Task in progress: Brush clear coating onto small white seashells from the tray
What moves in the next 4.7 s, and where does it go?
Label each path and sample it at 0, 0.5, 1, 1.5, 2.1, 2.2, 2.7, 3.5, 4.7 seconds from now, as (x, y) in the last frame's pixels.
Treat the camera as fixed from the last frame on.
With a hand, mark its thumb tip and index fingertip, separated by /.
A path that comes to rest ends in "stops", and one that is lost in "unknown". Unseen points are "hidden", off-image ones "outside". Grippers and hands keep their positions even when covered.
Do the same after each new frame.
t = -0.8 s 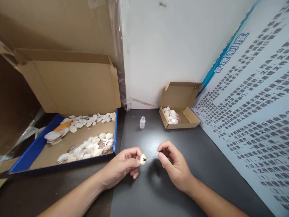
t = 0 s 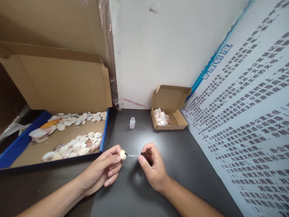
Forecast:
applicator brush with black cap: (137, 157) (135, 157) (136, 162) (135, 166) (136, 171) (136, 171) (137, 170) (138, 168) (137, 174)
left hand: (124, 156)/(120, 160) (123, 152)/(116, 156) (122, 152)/(116, 154) (123, 154)/(116, 156) (123, 157)/(117, 159) (123, 159)/(118, 160) (123, 159)/(117, 160) (124, 160)/(118, 161) (125, 161)/(119, 161)
right hand: (139, 157)/(142, 156) (134, 162)/(140, 160) (136, 166)/(145, 167) (134, 171)/(144, 174) (135, 177)/(146, 178) (136, 177)/(146, 178) (137, 174)/(147, 176) (137, 175)/(147, 178) (136, 177)/(144, 178)

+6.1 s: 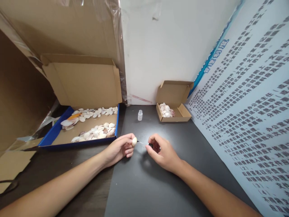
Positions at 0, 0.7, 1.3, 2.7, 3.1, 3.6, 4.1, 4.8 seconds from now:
left hand: (135, 142)/(133, 144) (136, 146)/(134, 147) (137, 146)/(134, 146) (138, 148)/(134, 147) stops
right hand: (147, 148)/(150, 146) (149, 146)/(152, 146) (149, 146)/(152, 146) (149, 146)/(153, 147) (149, 147)/(152, 145) (152, 143)/(154, 148) (149, 146)/(152, 147) (148, 146)/(151, 143)

